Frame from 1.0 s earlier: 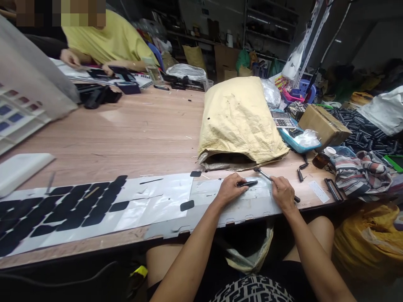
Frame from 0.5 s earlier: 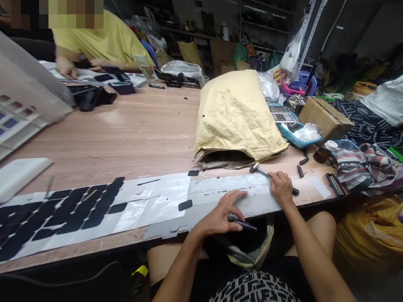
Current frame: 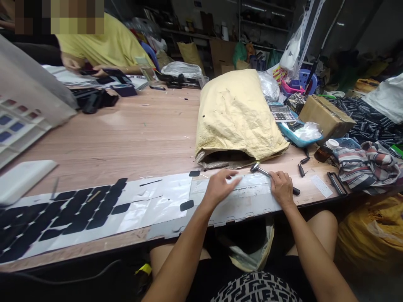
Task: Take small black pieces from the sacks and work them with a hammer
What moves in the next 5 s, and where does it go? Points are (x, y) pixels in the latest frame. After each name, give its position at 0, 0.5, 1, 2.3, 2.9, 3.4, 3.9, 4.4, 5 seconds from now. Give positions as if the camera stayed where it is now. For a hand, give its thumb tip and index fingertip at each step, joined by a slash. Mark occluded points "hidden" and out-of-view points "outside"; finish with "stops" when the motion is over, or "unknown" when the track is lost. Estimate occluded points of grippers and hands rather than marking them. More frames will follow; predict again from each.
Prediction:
small metal hammer with black grip: (272, 177) (271, 178) (272, 178) (271, 180) (270, 178) (270, 179) (270, 179) (272, 178) (269, 189)
small black piece: hidden hidden (247, 180) (246, 181) (245, 216) hidden hidden hidden hidden
left hand: (240, 178)/(238, 174) (230, 156)/(225, 155) (246, 183)/(247, 179) (244, 183)/(247, 181) (244, 218)/(248, 215) (235, 177)/(234, 176) (229, 161)/(225, 160) (245, 185)/(245, 180) (245, 183)/(246, 182)
right hand: (272, 178)/(269, 173) (272, 179)/(269, 174) (273, 179)/(269, 174) (272, 180)/(268, 175) (271, 180)/(268, 175) (270, 180)/(268, 175) (270, 180)/(268, 175) (273, 179)/(269, 174) (272, 190)/(265, 185)

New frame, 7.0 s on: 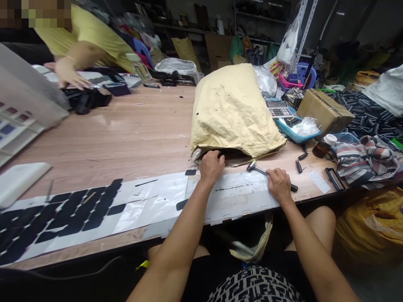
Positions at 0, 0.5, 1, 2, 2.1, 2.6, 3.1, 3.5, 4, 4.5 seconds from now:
small black piece: hidden (224, 158) (244, 179) (244, 176) (243, 177) (249, 211) hidden hidden hidden hidden
small black piece: hidden hidden hidden hidden hidden hidden hidden hidden (236, 169) (242, 178)
left hand: (222, 157)/(221, 155) (226, 161)/(225, 159) (243, 180)/(244, 176) (241, 179)/(244, 174) (242, 179)/(244, 175) (246, 210)/(249, 208) (251, 225)/(248, 224) (234, 155)/(233, 154) (237, 171)/(238, 168) (243, 180)/(243, 177)
right hand: (269, 176)/(266, 171) (269, 177)/(266, 172) (273, 176)/(268, 172) (267, 181)/(262, 178) (269, 177)/(265, 174) stops

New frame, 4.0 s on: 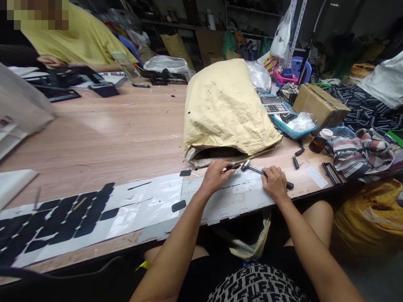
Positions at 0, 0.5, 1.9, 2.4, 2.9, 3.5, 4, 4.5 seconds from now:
small black piece: (232, 167) (239, 176) (240, 179) hidden hidden hidden hidden hidden
left hand: (234, 169)/(234, 166) (240, 178)/(239, 175) (242, 181)/(242, 179) (242, 228)/(246, 224) (239, 186)/(240, 183) (233, 154)/(230, 154) (240, 180)/(240, 176) (240, 179)/(241, 175)

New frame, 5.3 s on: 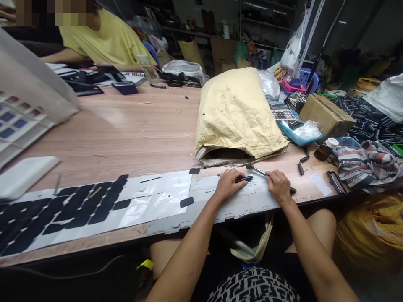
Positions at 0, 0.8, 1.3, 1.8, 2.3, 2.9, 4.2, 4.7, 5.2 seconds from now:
small black piece: hidden hidden hidden (225, 162) (243, 181) (244, 180) (245, 193) hidden hidden
left hand: (246, 181)/(245, 177) (253, 233)/(252, 227) (220, 154)/(215, 153) (225, 167)/(223, 163) (244, 182)/(244, 179) (245, 182)/(246, 178) (247, 198)/(249, 194) (251, 232)/(255, 224) (228, 154)/(225, 152)
right hand: (269, 176)/(265, 174) (267, 178)/(265, 175) (267, 178)/(265, 176) (267, 178)/(266, 176) (268, 177)/(266, 174) (272, 184)/(266, 180) (267, 178)/(265, 175) stops

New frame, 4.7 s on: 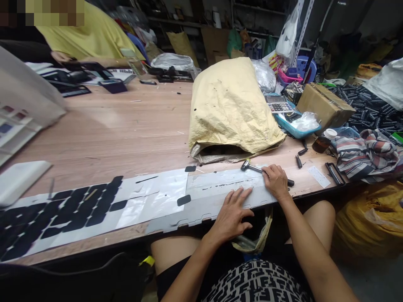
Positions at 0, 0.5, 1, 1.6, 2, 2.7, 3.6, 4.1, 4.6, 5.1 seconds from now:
small black piece: hidden hidden (229, 161) (243, 175) (242, 174) (244, 174) (242, 176) (247, 176) hidden hidden
left hand: (250, 226)/(254, 218) (224, 150)/(221, 148) (232, 162)/(231, 158) (243, 178)/(242, 174) (244, 177)/(243, 173) (244, 177)/(242, 174) (240, 180)/(239, 175) (242, 176)/(242, 184) (247, 225)/(250, 218) (223, 165)/(223, 163)
right hand: (264, 173)/(261, 169) (264, 173)/(262, 170) (264, 173)/(262, 170) (269, 172)/(265, 168) (269, 180)/(263, 177) (267, 173)/(262, 171) stops

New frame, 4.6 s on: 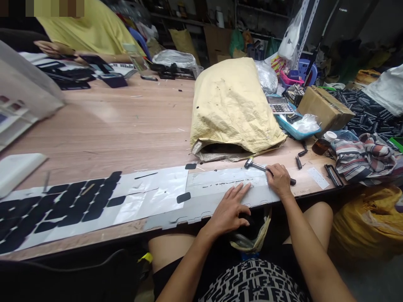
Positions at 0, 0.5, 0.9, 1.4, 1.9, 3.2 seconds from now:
small black piece: hidden hidden hidden (227, 164) (246, 173) (247, 175)
left hand: (247, 225)/(250, 217) (224, 164)/(225, 162) (211, 148)/(206, 149) (228, 168)/(225, 168) (244, 176)/(244, 172) (244, 177)/(245, 175)

